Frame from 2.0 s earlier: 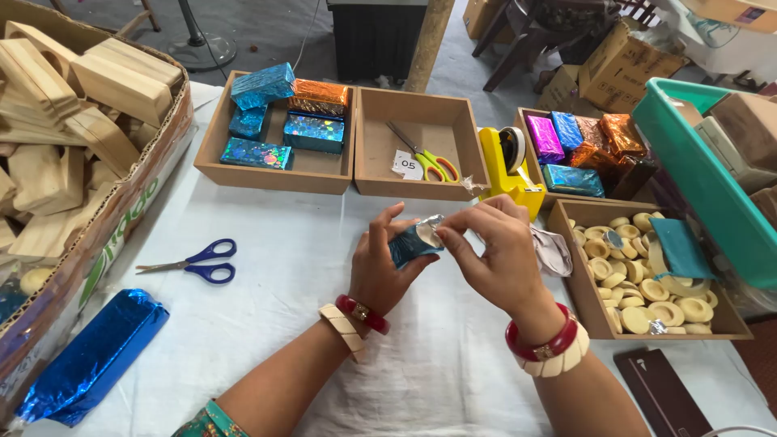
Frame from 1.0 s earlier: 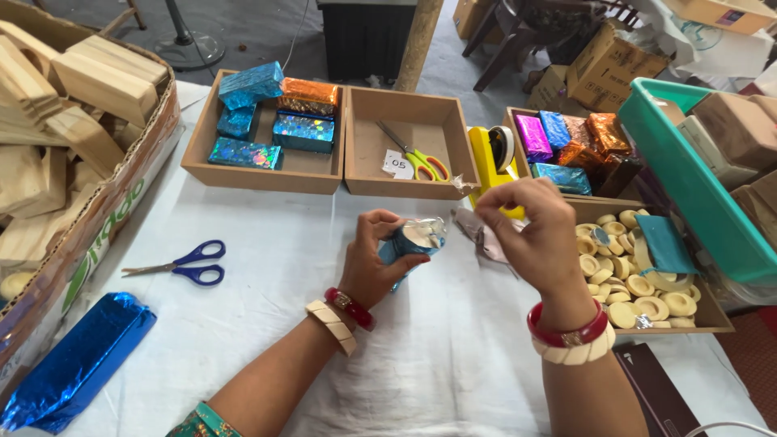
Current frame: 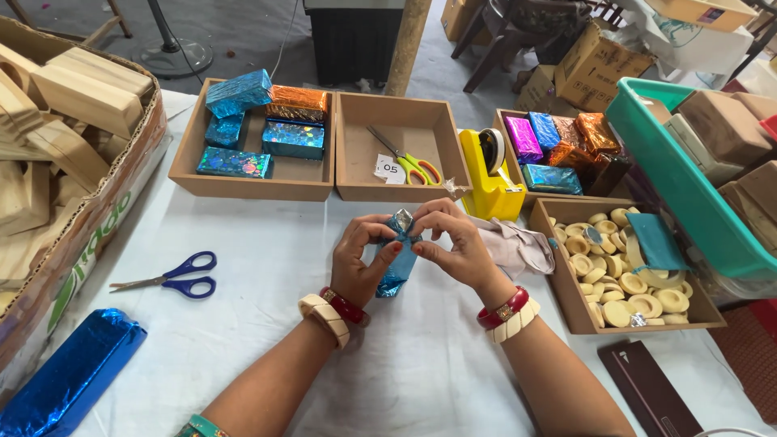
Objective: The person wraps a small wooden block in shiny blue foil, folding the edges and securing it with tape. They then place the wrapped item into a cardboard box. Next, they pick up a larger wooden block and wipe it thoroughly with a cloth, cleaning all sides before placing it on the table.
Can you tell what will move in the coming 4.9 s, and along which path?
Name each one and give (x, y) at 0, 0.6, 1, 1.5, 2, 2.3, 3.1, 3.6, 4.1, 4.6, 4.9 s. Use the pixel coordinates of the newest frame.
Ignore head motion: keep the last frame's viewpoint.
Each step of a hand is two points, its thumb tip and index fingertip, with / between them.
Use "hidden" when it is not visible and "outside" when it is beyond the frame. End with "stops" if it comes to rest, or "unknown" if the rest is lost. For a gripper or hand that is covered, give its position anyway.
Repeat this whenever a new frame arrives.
small block wrapped in blue foil: (396, 255) (398, 258) (396, 254) (398, 257) (400, 254) (396, 257) (397, 263) (395, 267) (396, 268) (398, 262) (386, 233)
left hand: (401, 244)/(390, 234) (398, 243)/(391, 216) (396, 236)/(365, 231) (396, 239)/(381, 237) (395, 239)/(390, 231) (390, 236)/(390, 235) (393, 246)/(396, 229) (391, 244)/(394, 238) (403, 271)/(395, 243) (403, 269)/(393, 255) (393, 251)/(392, 251)
right hand: (413, 250)/(416, 236) (412, 245)/(409, 215) (410, 237)/(431, 228) (410, 244)/(426, 235) (423, 242)/(427, 234) (413, 243)/(419, 241) (413, 244)/(405, 226) (417, 250)/(412, 243) (429, 256)/(411, 251) (415, 262)/(421, 248) (484, 203)/(490, 198)

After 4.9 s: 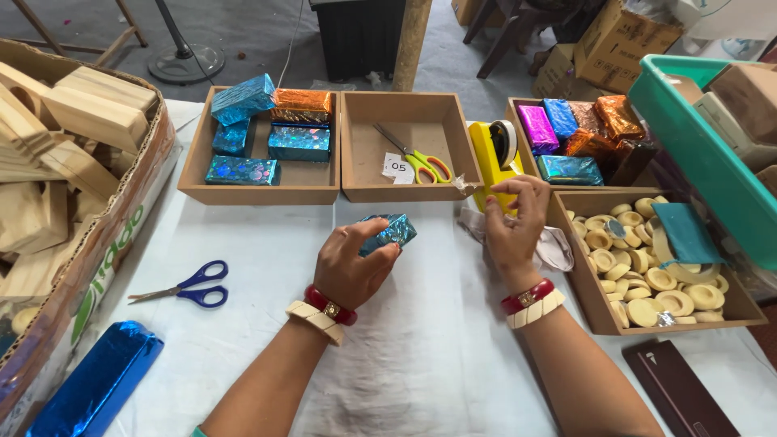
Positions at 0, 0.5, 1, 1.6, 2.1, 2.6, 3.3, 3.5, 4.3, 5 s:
small block wrapped in blue foil: (387, 233) (400, 249) (392, 249) (390, 252) (397, 251) (399, 249) (411, 242) stops
left hand: (395, 251)/(393, 251) (395, 238)/(379, 228) (392, 241)/(376, 230) (397, 252)/(381, 241) (398, 253)/(386, 237) (401, 248)/(389, 236) (423, 265)/(414, 259) (428, 269)/(420, 265) (430, 265)/(426, 257) (425, 260)/(419, 228)
right hand: (491, 197)/(496, 191) (523, 166)/(525, 175) (528, 168)/(526, 170) (525, 187)/(527, 202) (519, 190)/(523, 203) (525, 199)/(535, 210) (443, 234)/(444, 242) (435, 239)/(447, 251) (436, 237)/(446, 254) (439, 232)/(442, 256)

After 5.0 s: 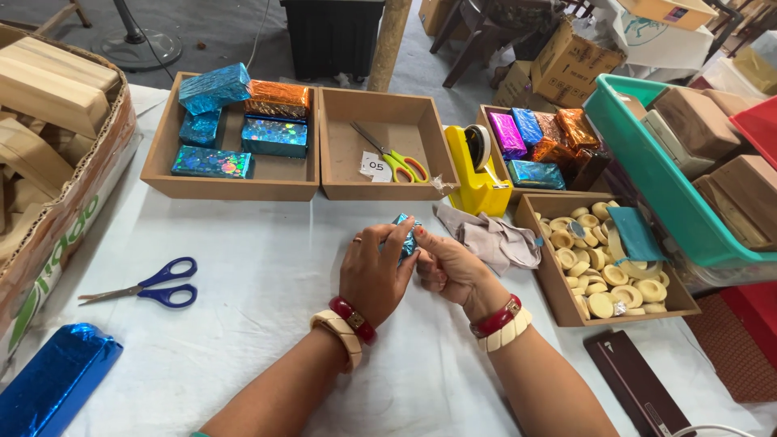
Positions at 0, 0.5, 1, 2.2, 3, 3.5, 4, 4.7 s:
small block wrapped in blue foil: (404, 237) (389, 243) (381, 255) (400, 250) (402, 264) (404, 274) (401, 265) (393, 268)
left hand: (414, 254)/(410, 221) (366, 228)/(353, 197) (352, 219)/(355, 222) (404, 262)/(386, 220) (403, 277)/(386, 209) (405, 283)/(397, 218) (403, 268)/(393, 210) (402, 276)/(379, 233)
right hand: (424, 228)/(427, 251) (401, 249)/(413, 217) (381, 270)/(386, 236) (422, 261)/(415, 250) (435, 262)/(438, 251) (443, 295)/(417, 270) (443, 258)/(439, 239) (425, 255)/(429, 247)

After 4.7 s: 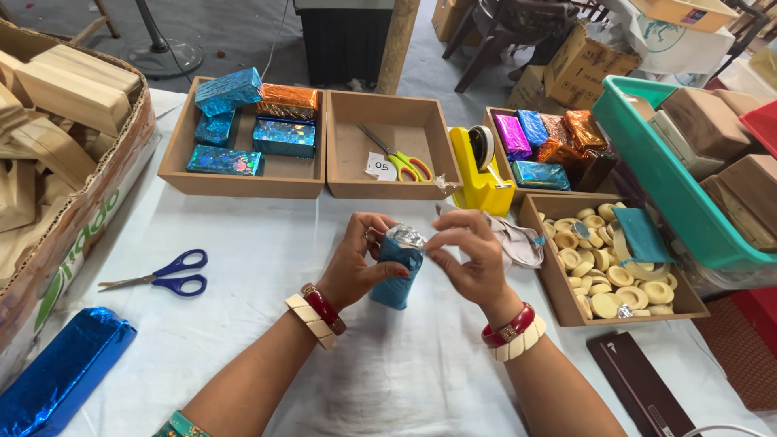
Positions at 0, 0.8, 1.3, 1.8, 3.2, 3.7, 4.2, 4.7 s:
left hand: (406, 274)/(384, 232) (402, 260)/(380, 234) (402, 251)/(392, 239) (402, 245)/(387, 234) (408, 258)/(399, 245) (392, 251)/(393, 243) (400, 253)/(403, 236) (367, 215)/(374, 215)
right hand: (427, 253)/(432, 245) (406, 260)/(419, 234) (417, 254)/(418, 240) (416, 244)/(437, 244) (426, 251)/(426, 226) (419, 245)/(413, 242) (419, 248)/(419, 231) (401, 261)/(396, 249)

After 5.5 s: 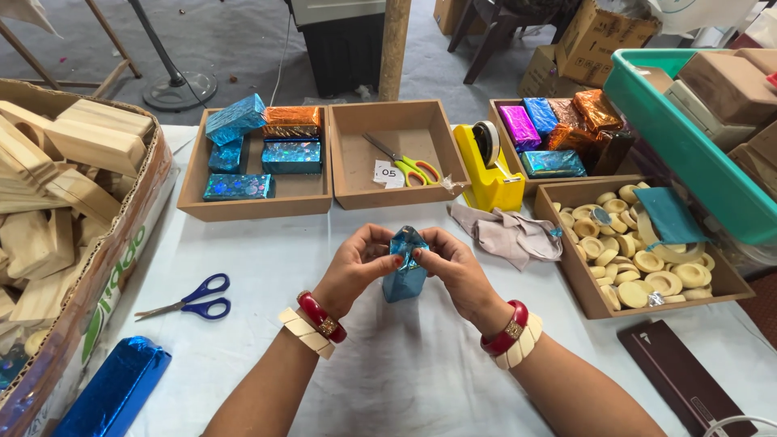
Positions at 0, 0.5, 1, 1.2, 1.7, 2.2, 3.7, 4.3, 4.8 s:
left hand: (398, 258)/(395, 241) (394, 249)/(398, 237) (414, 258)/(386, 256) (410, 255)/(393, 257) (415, 264)/(409, 257) (412, 265)/(408, 259) (407, 283)/(400, 269) (413, 297)/(402, 250) (415, 280)/(414, 280)
right hand: (418, 252)/(411, 244) (419, 252)/(411, 244) (421, 249)/(419, 237) (422, 249)/(420, 238) (425, 250)/(418, 240) (423, 254)/(415, 246) (419, 277)/(425, 252) (419, 281)/(420, 266) (514, 189)/(520, 174)

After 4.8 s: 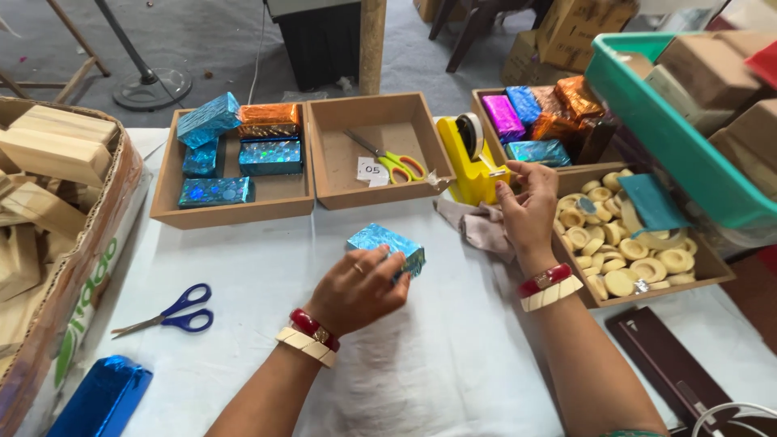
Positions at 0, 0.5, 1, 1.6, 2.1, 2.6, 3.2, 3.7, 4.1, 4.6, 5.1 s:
small block wrapped in blue foil: (386, 249) (394, 259) (385, 266) (390, 260) (387, 252) (378, 253) (386, 254) (402, 249) (377, 260) (385, 259) (381, 264)
left hand: (403, 277)/(402, 277) (405, 288)/(407, 289) (396, 294)/(399, 294) (395, 278)/(385, 269) (392, 269)/(396, 265) (391, 271)/(398, 264) (378, 252)/(365, 233) (368, 250)/(359, 219) (362, 256)/(354, 217) (331, 229)/(363, 213) (364, 292)/(369, 242)
right hand: (500, 181)/(506, 165) (492, 157)/(492, 161) (504, 171)/(505, 178) (488, 200)/(493, 204) (422, 249)/(423, 261) (411, 251)/(422, 261) (404, 253)/(411, 246) (393, 267)/(402, 232) (398, 273)/(390, 236) (455, 222)/(414, 208) (408, 287)/(391, 238)

